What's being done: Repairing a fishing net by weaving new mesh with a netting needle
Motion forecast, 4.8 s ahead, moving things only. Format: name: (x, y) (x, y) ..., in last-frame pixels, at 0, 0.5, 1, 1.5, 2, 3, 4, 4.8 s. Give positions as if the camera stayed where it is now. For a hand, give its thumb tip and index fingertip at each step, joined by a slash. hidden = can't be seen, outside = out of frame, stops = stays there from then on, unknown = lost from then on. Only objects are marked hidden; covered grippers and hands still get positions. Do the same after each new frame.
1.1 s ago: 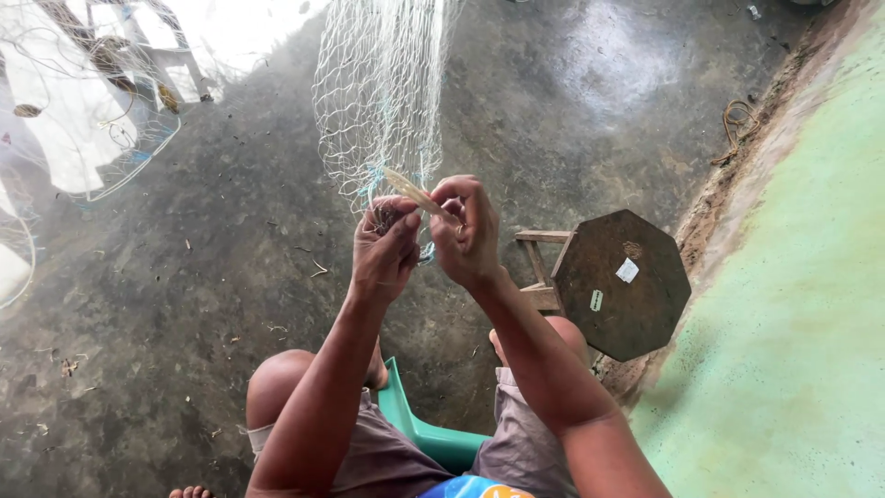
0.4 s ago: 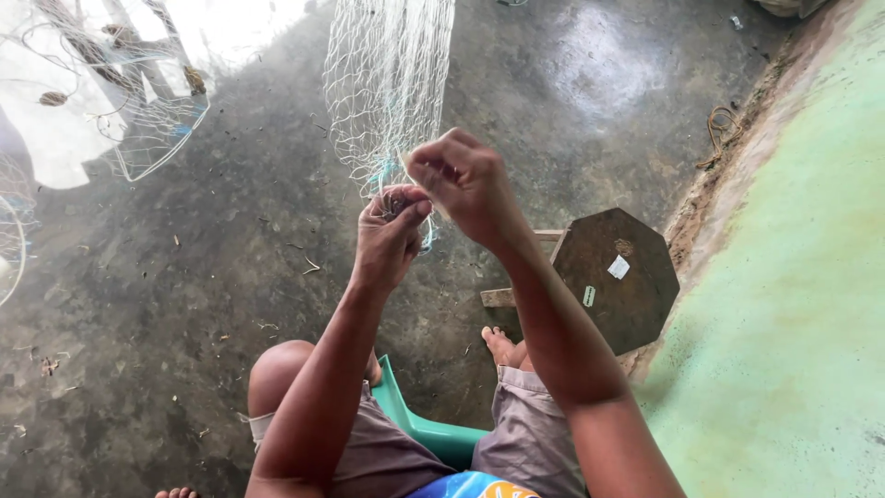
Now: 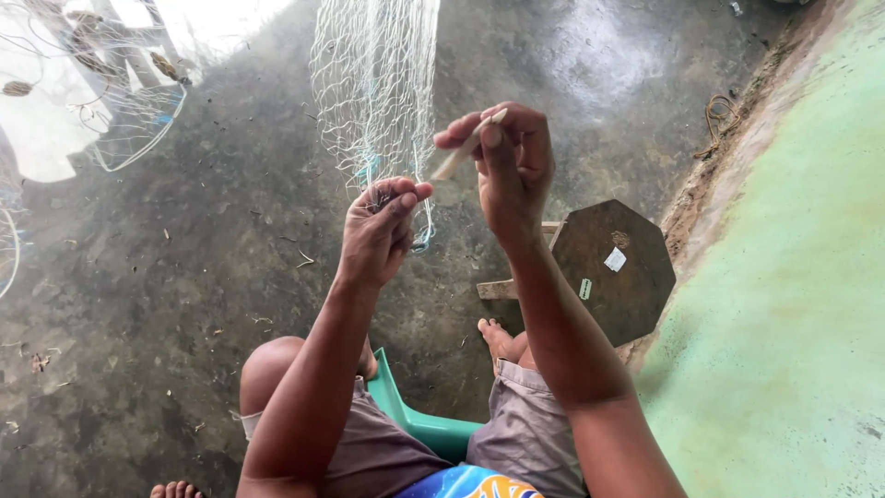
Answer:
pale netting needle: (467, 145) (468, 224) (461, 224) (457, 229) (498, 196) (473, 213) (451, 238) (429, 247)
right hand: (495, 128)/(492, 120) (440, 220)/(432, 218) (414, 233)/(405, 239) (414, 240)/(411, 240) (448, 201)/(448, 196) (430, 208)/(429, 207) (456, 202)/(431, 209) (421, 220)/(420, 223)

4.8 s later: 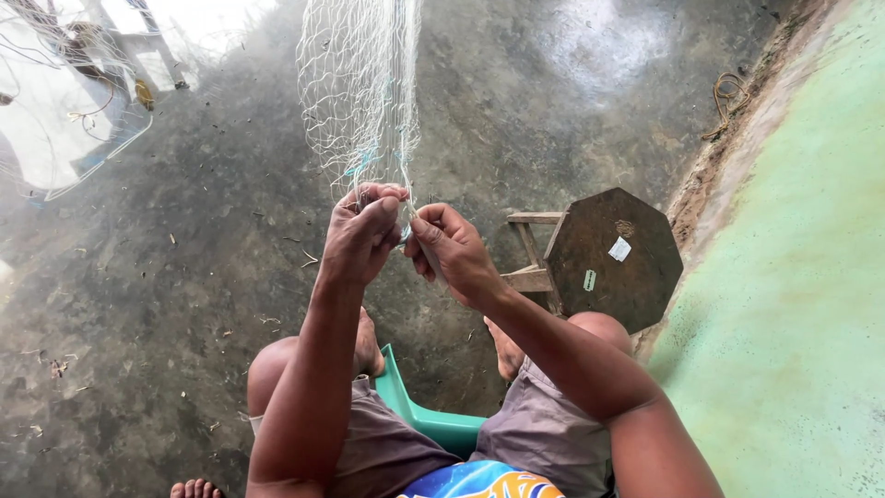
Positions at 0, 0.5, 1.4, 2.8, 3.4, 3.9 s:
pale netting needle: (426, 246) (427, 225) (486, 202) (491, 231) (491, 232) (487, 237)
left hand: (396, 200)/(393, 195) (404, 203)/(400, 200) (401, 199)/(400, 201) (405, 208)/(404, 213) (417, 205)/(395, 195) (413, 211)/(394, 205)
right hand: (416, 220)/(415, 223) (420, 201)/(421, 206) (511, 202)/(488, 186) (471, 242)/(465, 241) (469, 241)/(464, 242) (470, 248)/(464, 247)

